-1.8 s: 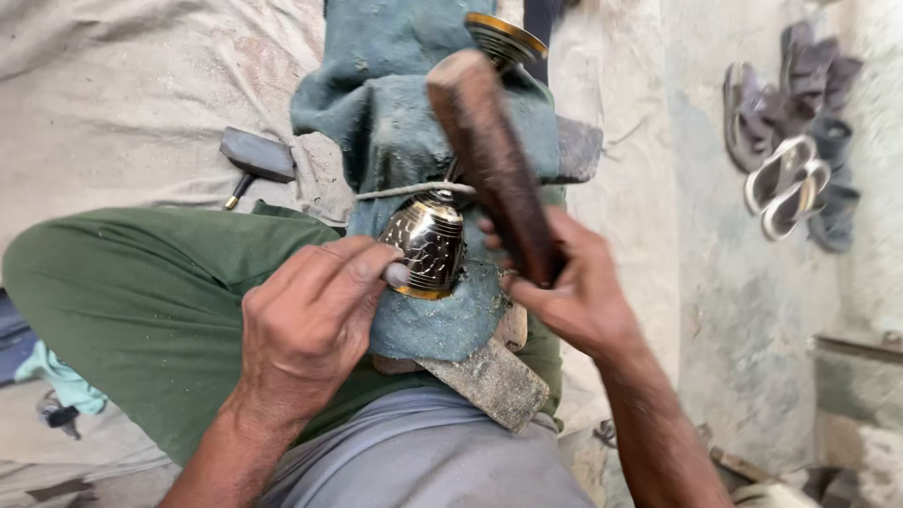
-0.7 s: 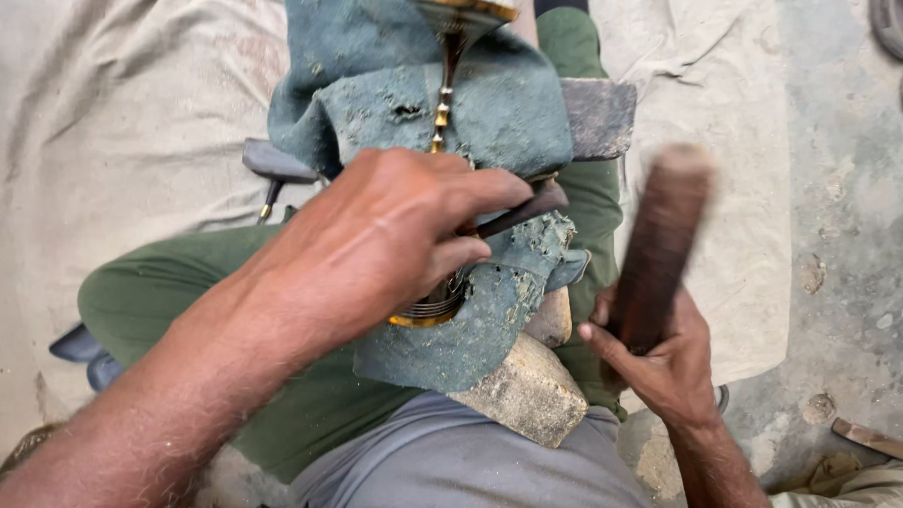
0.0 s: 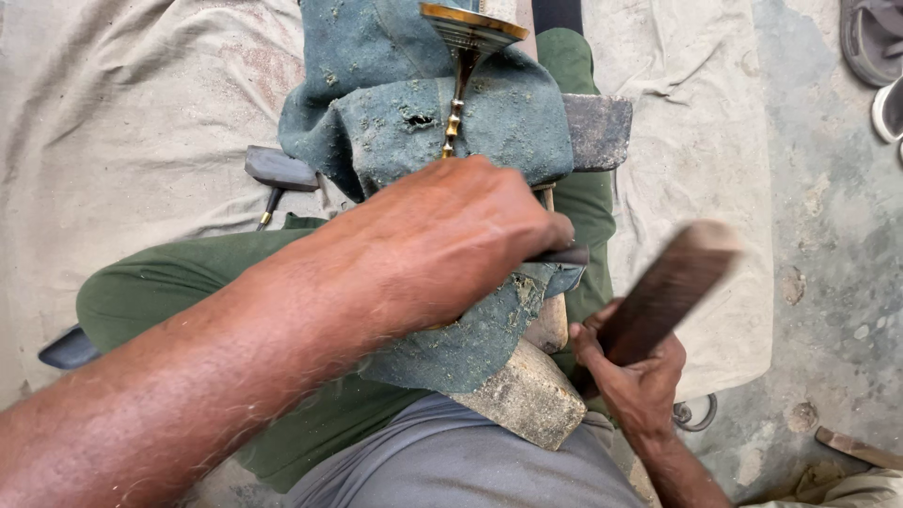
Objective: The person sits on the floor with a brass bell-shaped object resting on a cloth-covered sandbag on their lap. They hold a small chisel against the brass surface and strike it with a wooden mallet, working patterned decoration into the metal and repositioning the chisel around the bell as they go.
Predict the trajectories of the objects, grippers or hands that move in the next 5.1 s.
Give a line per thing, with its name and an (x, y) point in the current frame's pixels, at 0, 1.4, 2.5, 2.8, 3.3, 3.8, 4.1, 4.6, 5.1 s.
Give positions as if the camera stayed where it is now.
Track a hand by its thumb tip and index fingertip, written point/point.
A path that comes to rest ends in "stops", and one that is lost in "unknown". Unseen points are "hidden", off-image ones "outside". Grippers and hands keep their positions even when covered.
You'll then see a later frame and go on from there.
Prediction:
wooden mallet stick: (653, 308) (795, 199) (838, 286) (802, 272) (760, 320) (682, 363) (726, 373) (719, 319) (730, 318)
small metal chisel: (550, 255) (523, 321) (612, 299) (613, 299) (612, 329) (639, 367) (640, 357) (613, 323) (604, 310)
left hand: (531, 256)/(558, 253) (526, 358)/(514, 305) (589, 343)/(604, 286) (581, 341)/(612, 287) (569, 351)/(614, 311) (581, 348)/(622, 347) (597, 342)/(657, 341) (582, 356)/(639, 305) (571, 341)/(612, 296)
right hand: (575, 328)/(587, 325) (715, 307)/(688, 230) (717, 361)/(731, 296) (699, 356)/(713, 304) (673, 377)/(695, 351) (646, 389)/(667, 381) (648, 377)/(669, 371) (671, 395)/(711, 343) (711, 382)/(754, 320)

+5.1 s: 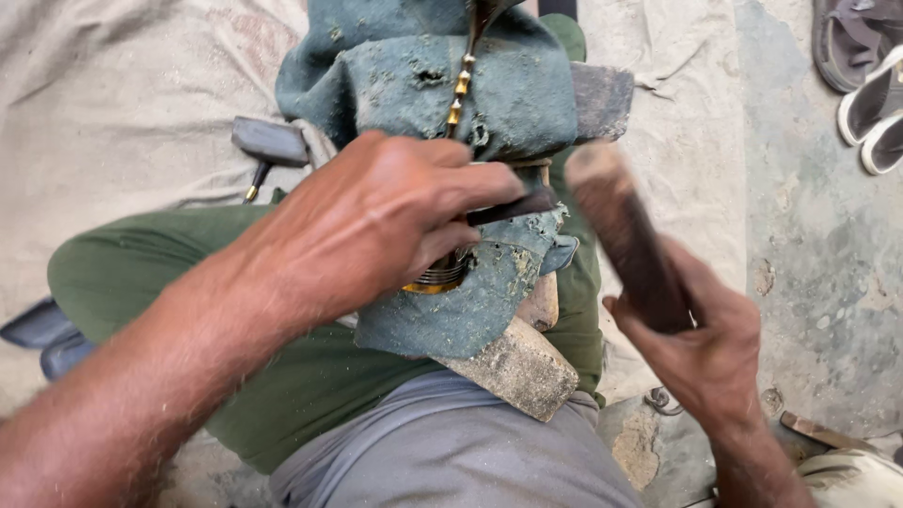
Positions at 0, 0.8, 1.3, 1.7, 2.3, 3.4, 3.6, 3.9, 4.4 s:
wooden mallet stick: (635, 247) (533, 37) (583, 40) (796, 88) (675, 205) (739, 320) (732, 217) (723, 171) (713, 47)
small metal chisel: (502, 210) (410, 160) (417, 162) (507, 136) (538, 181) (572, 201) (508, 165) (506, 154) (473, 146)
left hand: (476, 241)/(509, 195) (445, 194)/(405, 167) (456, 185)/(416, 140) (497, 190)/(499, 112) (505, 208)/(538, 169) (528, 218)/(575, 191) (499, 206)/(515, 147) (490, 200)/(505, 130) (480, 191)/(474, 122)
right hand: (618, 306)/(654, 247) (635, 90)/(616, 13) (653, 86)/outside (671, 188)/(695, 119) (624, 268)/(643, 248) (620, 288)/(652, 280) (654, 275)/(685, 238) (646, 256)/(677, 225) (678, 140)/(698, 79)

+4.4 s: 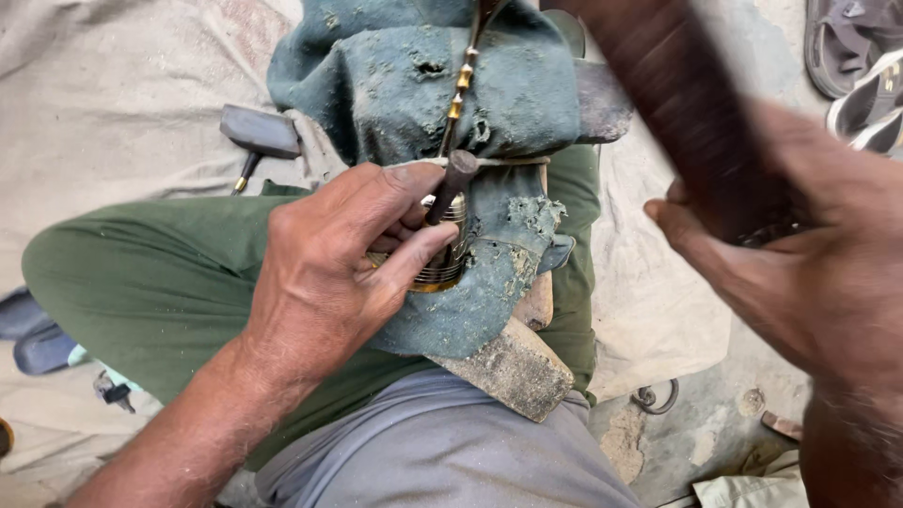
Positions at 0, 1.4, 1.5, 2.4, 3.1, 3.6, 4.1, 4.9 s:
wooden mallet stick: (684, 106) (589, 148) (713, 140) (666, 337) (666, 344) (663, 212) (614, 156) (608, 144)
small metal chisel: (446, 193) (473, 188) (485, 195) (519, 285) (542, 275) (474, 205) (442, 224) (417, 221)
left hand: (454, 237)/(447, 171) (467, 231)/(466, 167) (471, 237)/(482, 184) (484, 265)/(518, 270) (469, 255)/(521, 258) (461, 251)/(474, 185) (440, 259)/(433, 210) (435, 247)/(411, 208)
right hand: (650, 193)/(669, 136) (637, 237)/(652, 185) (641, 245)/(652, 195) (598, 306)/(610, 312) (592, 293)/(621, 296) (601, 299)/(630, 262) (634, 241)/(642, 157) (634, 248)/(665, 154)

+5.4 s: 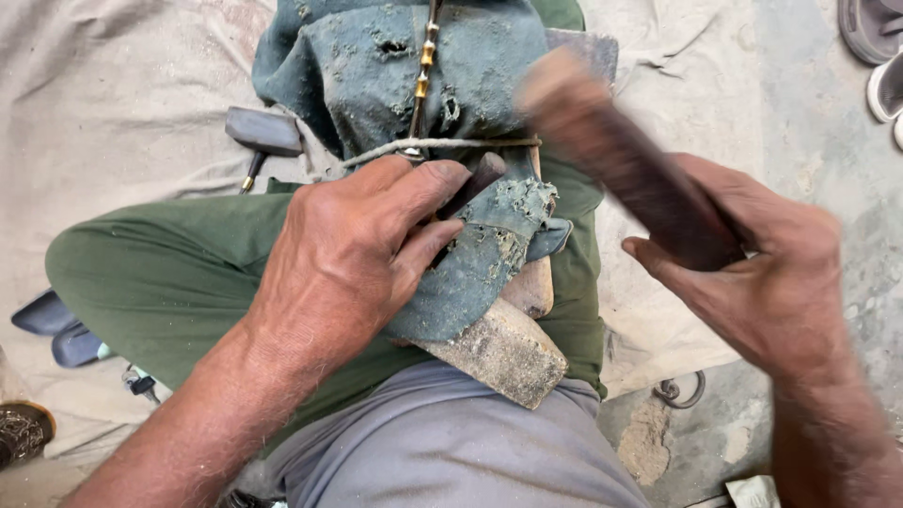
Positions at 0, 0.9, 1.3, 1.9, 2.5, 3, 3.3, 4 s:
wooden mallet stick: (635, 167) (728, 210) (637, 101) (622, 147) (601, 263) (588, 255) (579, 256) (556, 258)
small metal chisel: (468, 188) (472, 219) (432, 186) (454, 193) (281, 228) (310, 280) (292, 297) (653, 381)
left hand: (457, 232)/(461, 180) (449, 249)/(487, 193) (433, 228)/(431, 164) (452, 228)/(448, 170) (313, 235)/(277, 206) (328, 276)/(305, 268) (322, 292)/(290, 285) (622, 384)/(656, 359)
right hand: (633, 241)/(661, 159) (621, 292)/(646, 278) (639, 231)/(692, 196) (679, 240)/(714, 210) (568, 276)/(574, 261) (557, 265)/(566, 245) (548, 256)/(556, 239) (534, 272)/(531, 246)

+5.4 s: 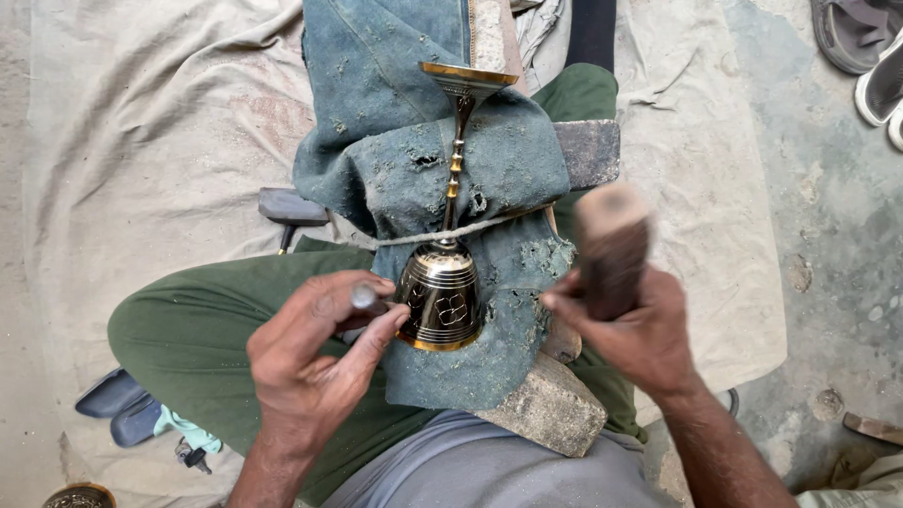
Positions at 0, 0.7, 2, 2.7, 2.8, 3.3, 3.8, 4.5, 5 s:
wooden mallet stick: (612, 261) (619, 288) (649, 332) (703, 280) (690, 272) (620, 184) (556, 161) (675, 143) (698, 298)
small metal chisel: (372, 302) (535, 250) (558, 303) (517, 236) (513, 224) (493, 230) (445, 244) (482, 231) (537, 278)
left hand: (400, 313)/(385, 283) (495, 281)/(541, 231) (505, 290)/(559, 292) (509, 275)/(532, 214) (503, 275)/(527, 212) (489, 272)/(489, 210) (465, 269)/(432, 234) (486, 272)/(478, 209) (511, 305)/(536, 273)
right hand: (556, 301)/(566, 281) (591, 340)/(598, 316) (616, 320)/(634, 311) (625, 317)/(641, 298) (630, 317)/(643, 289) (689, 220)/(684, 180) (673, 159)/(650, 111) (682, 266)/(709, 217) (655, 337)/(676, 330)

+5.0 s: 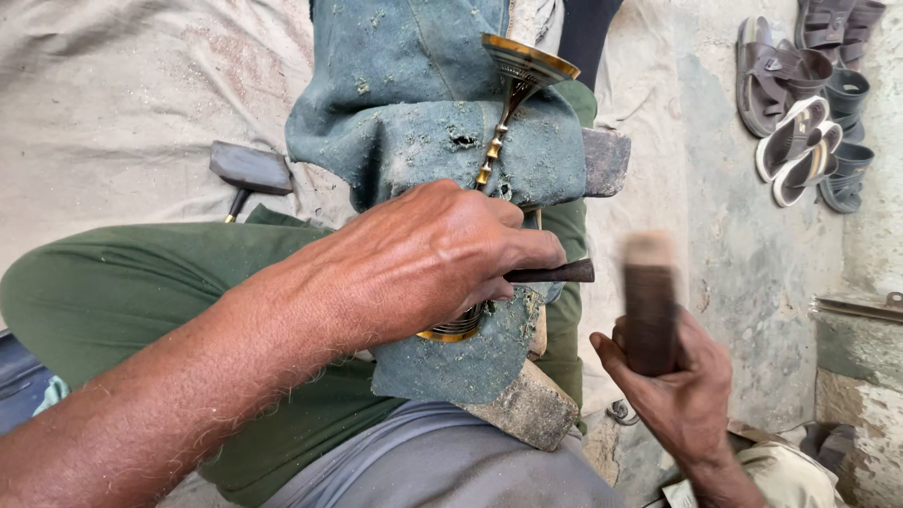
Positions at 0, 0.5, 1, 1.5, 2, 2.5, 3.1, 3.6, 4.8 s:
wooden mallet stick: (649, 308) (620, 302) (508, 258) (676, 237) (595, 191) (512, 203) (544, 197) (600, 226) (629, 224)
small metal chisel: (539, 274) (517, 261) (418, 285) (437, 217) (453, 222) (402, 255) (413, 245) (494, 241) (417, 233)
bell-shaped brass goblet: (481, 185) (481, 185) (481, 185) (480, 221) (491, 246) stops
left hand: (508, 298)/(539, 269) (477, 280)/(530, 253) (400, 319)/(410, 278) (453, 263)/(441, 211) (455, 264)/(444, 203) (433, 257)/(395, 249) (448, 263)/(415, 246) (485, 279)/(491, 227) (450, 263)/(424, 221)
right hand: (609, 340)/(627, 335) (561, 334)/(583, 320) (497, 329)/(494, 291) (622, 302)/(648, 222) (660, 231)/(635, 161) (619, 210)/(588, 114) (651, 234)/(654, 152) (623, 283)/(632, 226) (639, 295)/(679, 241)

